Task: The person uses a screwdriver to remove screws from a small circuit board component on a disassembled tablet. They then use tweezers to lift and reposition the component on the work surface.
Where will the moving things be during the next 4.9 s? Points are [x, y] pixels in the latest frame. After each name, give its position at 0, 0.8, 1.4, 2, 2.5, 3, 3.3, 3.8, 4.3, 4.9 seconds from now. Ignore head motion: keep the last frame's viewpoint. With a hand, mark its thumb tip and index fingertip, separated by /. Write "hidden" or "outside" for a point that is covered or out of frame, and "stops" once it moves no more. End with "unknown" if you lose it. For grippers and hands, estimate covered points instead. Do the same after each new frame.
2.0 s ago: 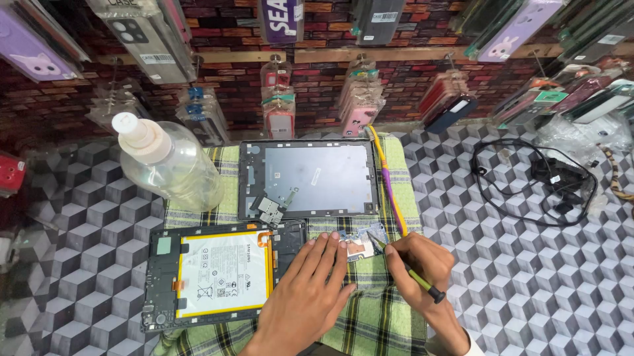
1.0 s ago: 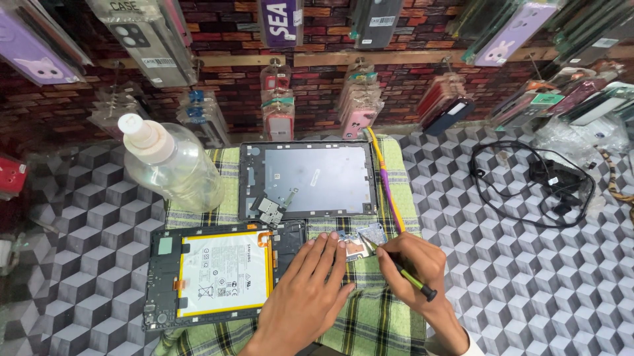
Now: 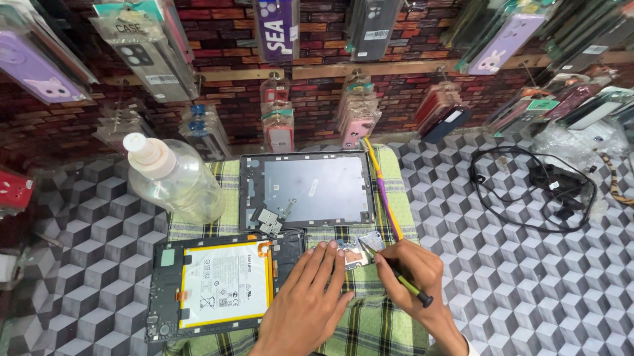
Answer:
green and black precision screwdriver: [397, 275] [399, 274] [402, 271] [407, 270] [410, 270] [411, 269] [408, 272] [405, 274] [406, 277] [411, 275]
right hand: [379, 258]/[383, 256] [381, 255]/[384, 255] [383, 250]/[388, 251] [393, 247]/[398, 253] [396, 247]/[400, 253] [395, 247]/[399, 254] [394, 248]/[398, 254] [389, 251]/[394, 256] [390, 253]/[393, 258] [396, 251]/[399, 257]

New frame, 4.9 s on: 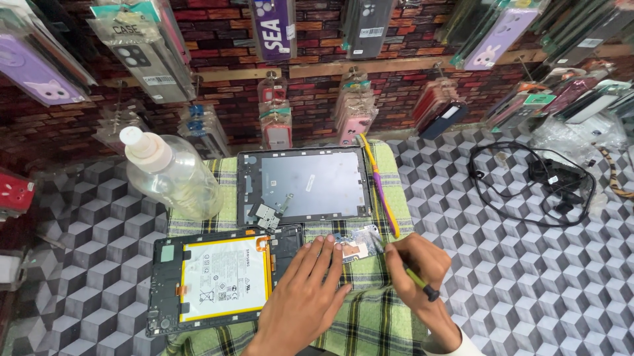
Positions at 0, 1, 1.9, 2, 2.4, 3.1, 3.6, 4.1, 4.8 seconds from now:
green and black precision screwdriver: [407, 269] [399, 262] [413, 250] [412, 249] [410, 246] [407, 251] [403, 254] [396, 257] [408, 249]
right hand: [392, 246]/[395, 251] [374, 248]/[385, 238] [392, 242]/[391, 246] [391, 241]/[391, 246] [387, 241]/[387, 245] [383, 243]/[384, 246] [379, 245]/[381, 250] [372, 250]/[375, 250] [384, 241]/[385, 242]

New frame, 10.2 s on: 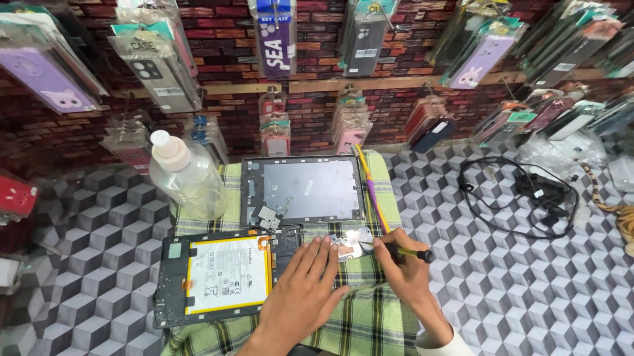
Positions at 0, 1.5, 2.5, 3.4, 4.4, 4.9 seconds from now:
green and black precision screwdriver: [397, 249] [397, 257] [396, 257] [390, 257] [387, 259] [399, 253]
right hand: [376, 241]/[381, 247] [376, 243]/[382, 251] [376, 244]/[383, 252] [370, 246]/[376, 244] [368, 247]/[371, 243] [380, 243]/[383, 234]

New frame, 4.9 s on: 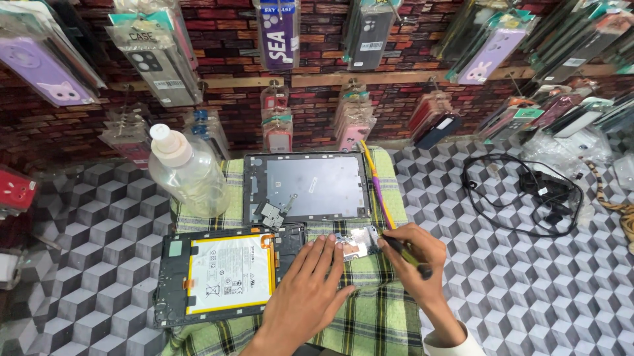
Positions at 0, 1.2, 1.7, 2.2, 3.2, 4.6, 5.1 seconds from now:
green and black precision screwdriver: [403, 253] [404, 239] [403, 243] [403, 245] stops

